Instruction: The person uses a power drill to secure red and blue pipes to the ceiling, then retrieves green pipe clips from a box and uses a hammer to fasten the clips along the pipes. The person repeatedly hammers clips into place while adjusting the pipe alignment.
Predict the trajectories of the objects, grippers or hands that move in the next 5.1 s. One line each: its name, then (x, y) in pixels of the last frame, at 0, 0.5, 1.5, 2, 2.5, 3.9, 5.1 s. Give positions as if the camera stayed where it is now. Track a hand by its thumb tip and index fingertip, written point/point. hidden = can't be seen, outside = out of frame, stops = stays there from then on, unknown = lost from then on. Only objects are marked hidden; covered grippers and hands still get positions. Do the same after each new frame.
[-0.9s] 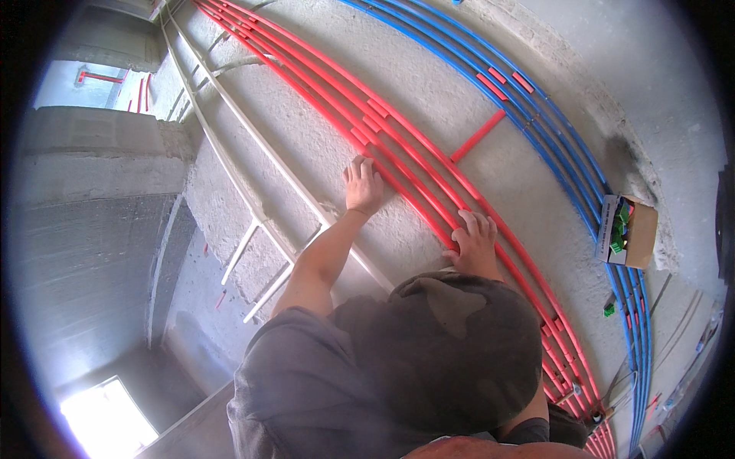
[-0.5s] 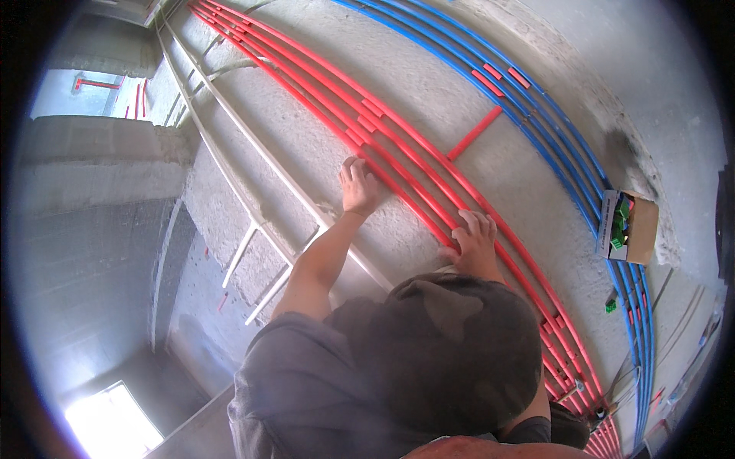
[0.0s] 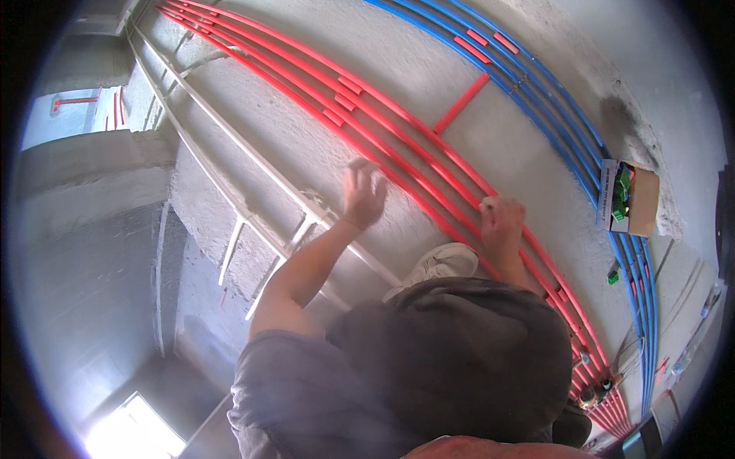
orange and grey corded power drill: (595, 391) (595, 391) (585, 393) (602, 389) (626, 405) (573, 194) (591, 195)
left hand: (383, 182)/(376, 167) (434, 251)/(440, 244) (493, 203)/(493, 194) (420, 200)/(417, 188) (234, 314)/(226, 302) (90, 283)/(96, 284) (262, 141)/(262, 146)
right hand: (481, 209)/(486, 205) (580, 304)/(587, 288) (564, 410)/(554, 413) (589, 403)/(587, 403) (618, 426)/(620, 425) (562, 200)/(568, 205) (603, 122)/(605, 128)

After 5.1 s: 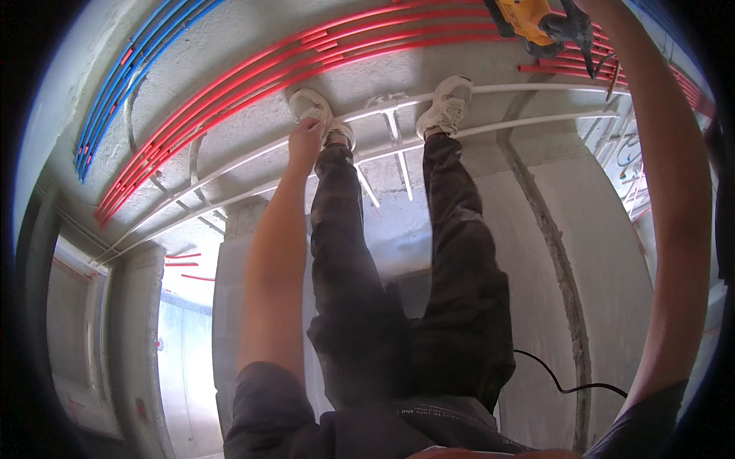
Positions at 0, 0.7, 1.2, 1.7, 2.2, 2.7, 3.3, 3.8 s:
orange and grey corded power drill: (537, 21) (530, 23) (534, 16) (538, 9) (533, 10) outside (498, 4) (515, 1)
left hand: (320, 124)/(320, 125) (344, 102)/(335, 90) (327, 95)/(319, 85) (332, 88)/(322, 72) (326, 88)/(317, 72) (351, 118)/(344, 111) (282, 193)/(278, 191) (308, 166)/(304, 161)

